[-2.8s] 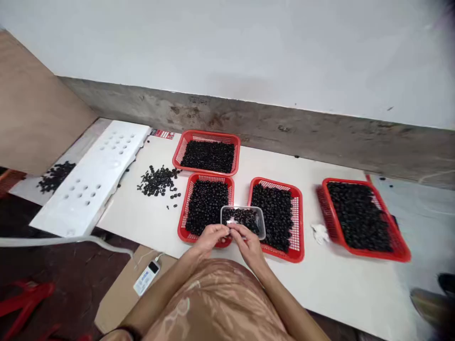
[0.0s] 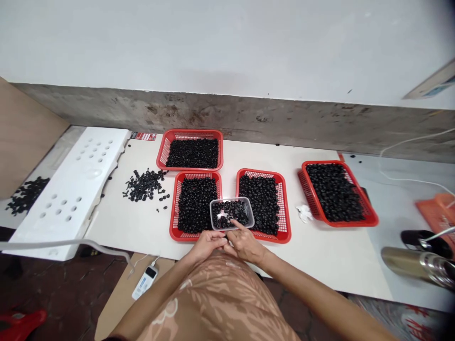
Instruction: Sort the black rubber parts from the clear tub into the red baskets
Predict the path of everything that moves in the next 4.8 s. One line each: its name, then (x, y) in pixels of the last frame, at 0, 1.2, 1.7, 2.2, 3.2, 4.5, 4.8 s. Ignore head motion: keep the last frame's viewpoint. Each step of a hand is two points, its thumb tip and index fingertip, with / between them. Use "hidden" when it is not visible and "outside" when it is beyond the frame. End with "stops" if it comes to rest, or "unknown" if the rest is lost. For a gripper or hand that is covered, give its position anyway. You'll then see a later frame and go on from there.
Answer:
left hand: (229, 241)/(229, 245) (237, 243)/(239, 246) (242, 250)/(245, 255) (246, 253)/(248, 259) (248, 246)/(248, 250) (247, 246)/(245, 240) (245, 244)/(241, 242)
right hand: (224, 242)/(228, 243) (233, 246)/(231, 240) (240, 252)/(241, 249) (243, 256)/(240, 255) (243, 249)/(237, 240) (250, 242)/(242, 240) (251, 242)/(244, 243)

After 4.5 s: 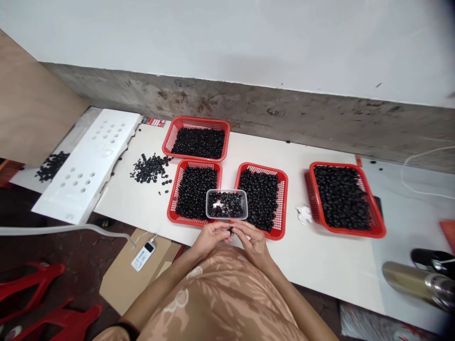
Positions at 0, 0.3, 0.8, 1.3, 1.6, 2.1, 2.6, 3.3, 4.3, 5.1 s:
left hand: (232, 233)/(233, 228) (231, 230)/(229, 229) (232, 230)/(230, 221) (233, 225)/(232, 221) (233, 224)/(235, 226) (234, 229)/(236, 234) (236, 233)/(236, 241) (219, 221)/(219, 218) (206, 211)/(207, 208) (209, 215)/(209, 208)
right hand: (236, 230)/(230, 227) (237, 230)/(231, 230) (237, 229)/(232, 228) (234, 229)/(232, 220) (231, 229)/(231, 220) (230, 231)/(228, 226) (231, 236)/(227, 233) (240, 208)/(237, 209) (242, 205)/(240, 198) (233, 212)/(227, 200)

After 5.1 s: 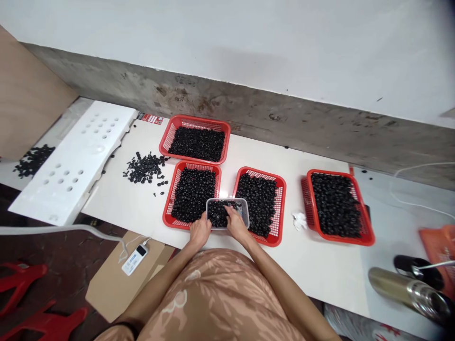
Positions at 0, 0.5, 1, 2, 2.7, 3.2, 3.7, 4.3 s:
small black rubber part: hidden hidden hidden hidden hidden (241, 217) (227, 216) (226, 226)
left hand: (207, 220)/(206, 213) (208, 221)/(206, 212) (210, 220)/(205, 209) (224, 208)/(224, 209) (223, 208)/(225, 209) (228, 209)/(230, 207) (225, 212)/(225, 211) (225, 228)/(223, 224)
right hand: (231, 217)/(225, 205) (235, 211)/(228, 203) (232, 209)/(228, 209) (228, 210)/(227, 212) (240, 216)/(237, 217) (244, 214)/(240, 214) (233, 218)/(228, 218) (230, 229)/(225, 231)

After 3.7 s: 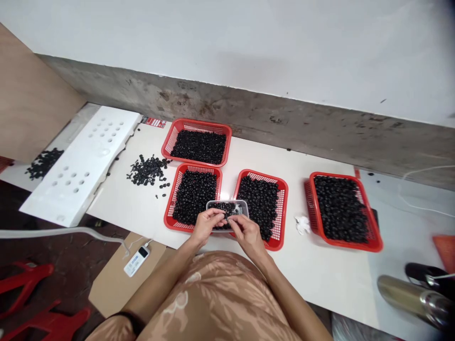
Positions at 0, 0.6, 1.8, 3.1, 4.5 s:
small black rubber part: (226, 218) (225, 228) hidden (226, 220) (228, 223)
left hand: (224, 215)/(225, 213) (224, 230)/(223, 226) (221, 226)/(221, 224) (224, 226)/(225, 216) (226, 223)/(228, 224)
right hand: (232, 220)/(227, 220) (230, 231)/(225, 233) (236, 210)/(235, 211) (234, 224)/(228, 222) (229, 229)/(227, 219)

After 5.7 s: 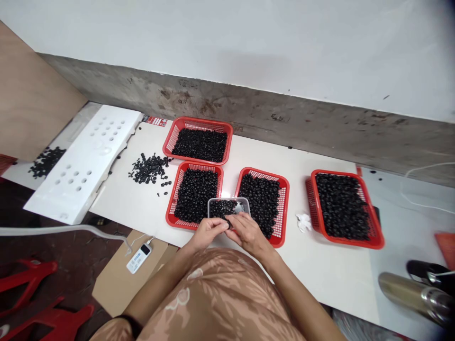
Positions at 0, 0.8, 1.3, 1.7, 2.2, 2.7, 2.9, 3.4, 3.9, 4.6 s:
left hand: (228, 226)/(231, 230) (224, 217)/(225, 218) (218, 217)/(218, 216) (218, 217)/(217, 215) (223, 216)/(221, 213) (219, 216)/(217, 212) (218, 215)/(217, 212) (220, 215)/(219, 212) (226, 219)/(221, 216) (223, 214)/(224, 210)
right hand: (227, 230)/(223, 218) (259, 213)/(263, 202) (230, 211)/(227, 210) (226, 212)/(226, 210) (224, 217)/(221, 214) (225, 209)/(224, 210) (225, 209)/(224, 211) (229, 208)/(227, 211) (230, 212)/(228, 215) (231, 213)/(229, 214)

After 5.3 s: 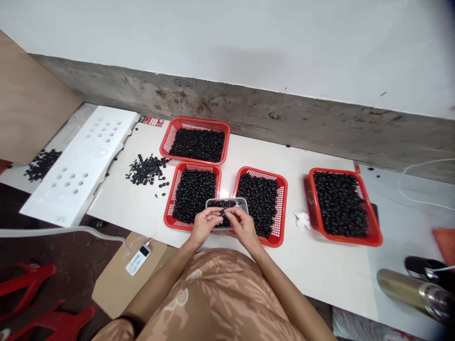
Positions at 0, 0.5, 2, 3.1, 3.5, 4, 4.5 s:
small black rubber part: (223, 214) (222, 216) (211, 213) (220, 214) (220, 214) (221, 217) (224, 217)
left hand: (222, 218)/(221, 210) (222, 219)/(218, 204) (209, 214)/(211, 211) (217, 216)/(218, 211) (217, 217)/(218, 212) (220, 219)/(221, 215) (221, 220)/(222, 213)

